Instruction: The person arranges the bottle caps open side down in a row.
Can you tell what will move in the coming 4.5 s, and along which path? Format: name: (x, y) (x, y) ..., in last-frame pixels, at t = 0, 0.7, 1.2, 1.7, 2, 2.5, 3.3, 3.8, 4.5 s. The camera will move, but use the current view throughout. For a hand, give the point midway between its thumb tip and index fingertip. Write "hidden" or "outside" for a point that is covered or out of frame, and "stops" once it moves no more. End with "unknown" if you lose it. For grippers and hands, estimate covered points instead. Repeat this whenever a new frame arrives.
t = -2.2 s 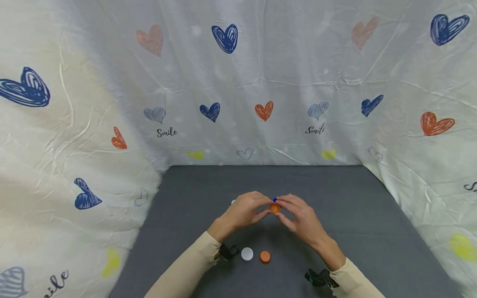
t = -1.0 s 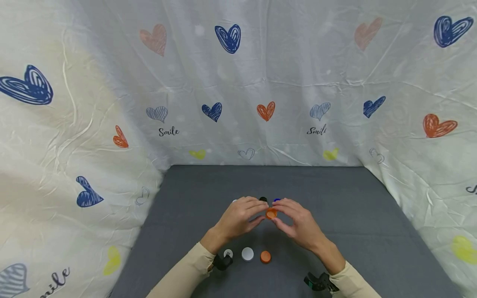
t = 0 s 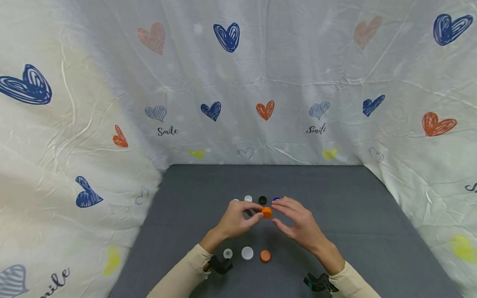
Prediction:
orange bottle cap: (267, 213) (267, 216) (268, 217) (277, 224) (285, 236) (285, 249) stops
left hand: (262, 214) (262, 215) (264, 219) (273, 225) (281, 237) (279, 250) (276, 247) (256, 219) (236, 203)
right hand: (271, 216) (269, 219) (269, 219) (277, 226) (284, 238) (285, 251) (288, 245) (274, 220) (252, 203)

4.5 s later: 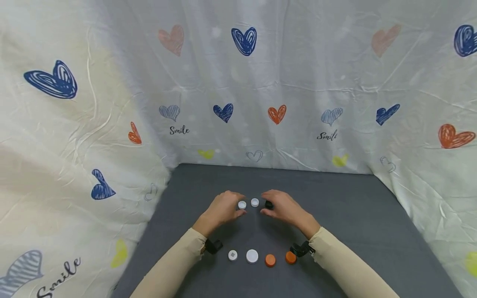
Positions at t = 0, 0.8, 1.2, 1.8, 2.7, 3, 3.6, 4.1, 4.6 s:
white bottle cap with green logo: (242, 204) (242, 204) (242, 204) (242, 204) (246, 198) (250, 196) (255, 199) (258, 204) (261, 214)
left hand: (244, 205) (237, 202) (237, 204) (237, 207) (243, 199) (245, 197) (251, 201) (253, 206) (256, 217)
right hand: (259, 206) (247, 203) (244, 206) (243, 208) (246, 199) (249, 197) (255, 200) (258, 206) (261, 217)

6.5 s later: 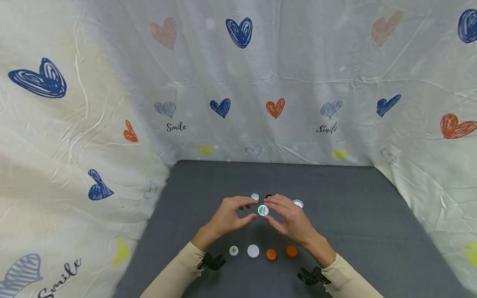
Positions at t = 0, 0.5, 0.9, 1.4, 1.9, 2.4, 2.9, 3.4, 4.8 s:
white bottle cap with green logo: (263, 210) (259, 212) (250, 210) (239, 215) (235, 224) stops
left hand: (256, 211) (256, 213) (248, 212) (237, 215) (230, 226) (228, 223) (235, 207) (244, 200) (249, 199)
right hand: (262, 213) (258, 215) (250, 212) (238, 217) (235, 226) (238, 222) (250, 202) (257, 197) (257, 202)

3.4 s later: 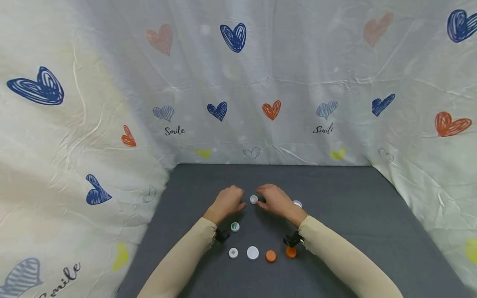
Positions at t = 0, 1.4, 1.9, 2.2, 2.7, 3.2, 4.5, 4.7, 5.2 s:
plain white bottle cap: (253, 199) (253, 199) (254, 200) (253, 198) (254, 197) (257, 203) (260, 208) stops
left hand: (242, 202) (248, 201) (249, 201) (249, 200) (251, 199) (253, 204) (253, 210) stops
right hand: (255, 198) (255, 203) (254, 202) (254, 200) (255, 199) (258, 205) (259, 210) stops

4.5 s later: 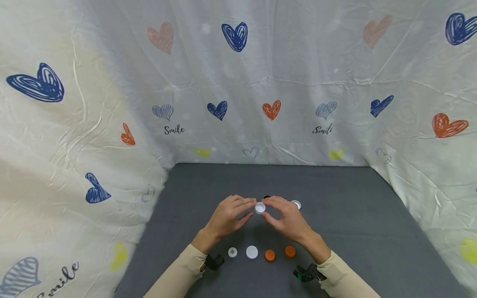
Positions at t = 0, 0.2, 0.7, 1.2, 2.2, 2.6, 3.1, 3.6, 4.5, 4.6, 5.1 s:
plain white bottle cap: (260, 208) (259, 209) (257, 207) (258, 211) (256, 212) (251, 217) (249, 224) (249, 228) stops
left hand: (253, 210) (255, 211) (253, 210) (254, 211) (253, 213) (248, 218) (245, 226) (243, 230) (241, 210) (243, 206) (256, 195)
right hand: (259, 210) (258, 211) (261, 209) (259, 212) (257, 214) (251, 220) (249, 226) (248, 230) (262, 208) (265, 204) (271, 196)

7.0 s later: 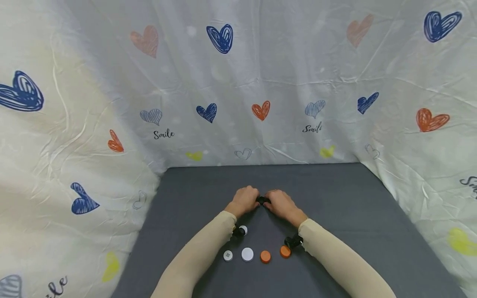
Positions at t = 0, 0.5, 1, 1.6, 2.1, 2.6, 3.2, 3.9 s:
black bottle cap: (262, 199) (260, 200) (259, 197) (259, 203) (259, 211) stops
left hand: (257, 203) (256, 201) (256, 199) (256, 204) (255, 213) stops
right hand: (264, 204) (261, 201) (259, 198) (259, 204) (258, 212) stops

